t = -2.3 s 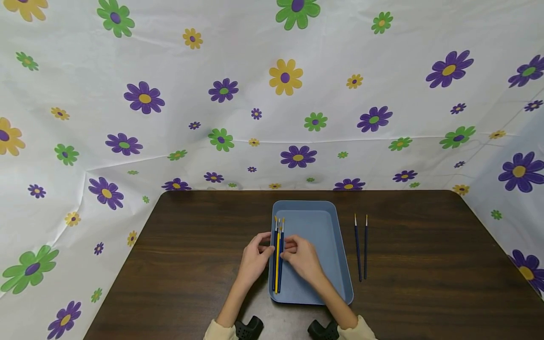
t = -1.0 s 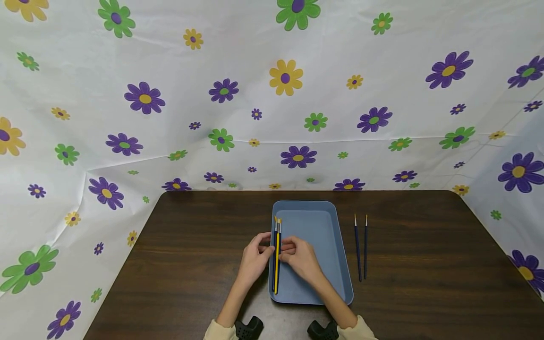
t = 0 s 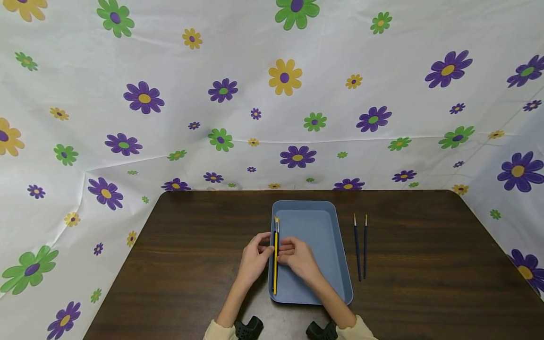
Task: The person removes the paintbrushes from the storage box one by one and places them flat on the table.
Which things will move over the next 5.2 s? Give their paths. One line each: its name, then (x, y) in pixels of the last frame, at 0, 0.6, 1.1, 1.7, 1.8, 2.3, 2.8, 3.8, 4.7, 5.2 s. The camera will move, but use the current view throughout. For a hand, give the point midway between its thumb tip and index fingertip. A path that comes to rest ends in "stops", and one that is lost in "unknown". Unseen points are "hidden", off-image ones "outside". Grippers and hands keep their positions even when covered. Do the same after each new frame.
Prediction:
yellow paintbrush: (276, 257) (276, 257) (279, 257) (280, 255) (280, 255) (282, 252) (284, 246) (306, 233) (335, 225) (349, 227)
right hand: (282, 253) (279, 255) (281, 255) (283, 254) (283, 254) (285, 252) (286, 245) (310, 230) (340, 223) (354, 226)

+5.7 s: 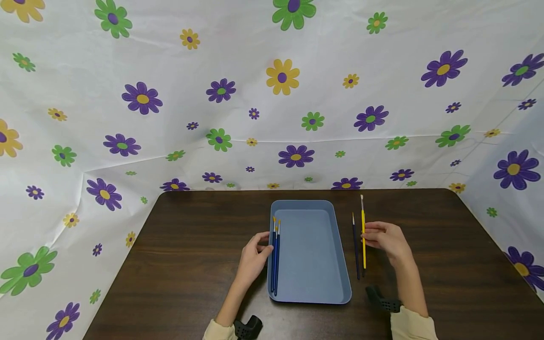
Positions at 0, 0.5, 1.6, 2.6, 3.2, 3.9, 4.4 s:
yellow paintbrush: (364, 233) (371, 242) stops
right hand: (369, 231) (377, 240) (379, 245) (380, 245) (382, 239) (379, 233) (373, 227)

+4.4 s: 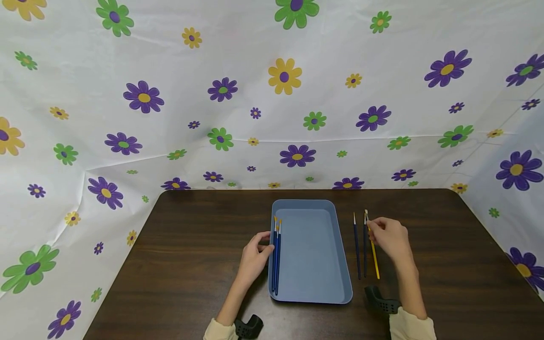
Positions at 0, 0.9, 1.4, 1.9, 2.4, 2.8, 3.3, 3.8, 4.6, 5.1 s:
right hand: (375, 227) (354, 223) (345, 222) (332, 223) (311, 233) (301, 239) (292, 244) (286, 249) (281, 251) (279, 252)

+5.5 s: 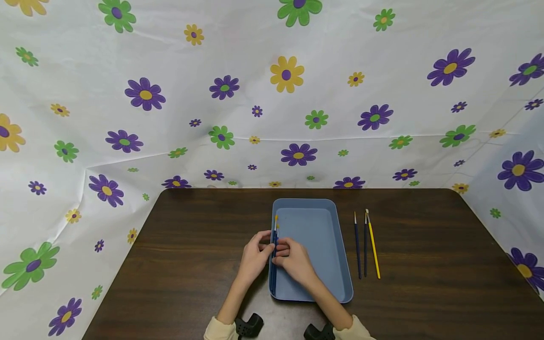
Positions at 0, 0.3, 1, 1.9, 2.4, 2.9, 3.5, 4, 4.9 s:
dark blue paintbrush: (275, 253) (276, 253) (278, 253) (280, 250) (279, 249) (282, 245) (294, 235) (309, 227) (327, 219)
right hand: (278, 252) (278, 253) (281, 252) (282, 250) (283, 249) (285, 246) (297, 235) (313, 225) (333, 219)

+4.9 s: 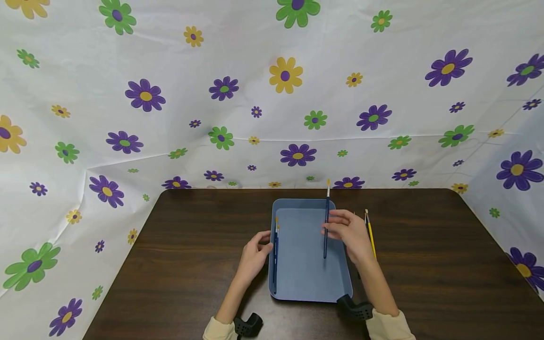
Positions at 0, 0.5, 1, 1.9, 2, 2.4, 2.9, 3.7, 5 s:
dark blue paintbrush: (326, 219) (334, 218) (342, 218) (359, 221) (361, 222) (366, 226) (376, 233) (379, 238) (378, 239)
right hand: (332, 219) (340, 217) (349, 217) (366, 220) (367, 221) (374, 225) (383, 231) (387, 237) (386, 240)

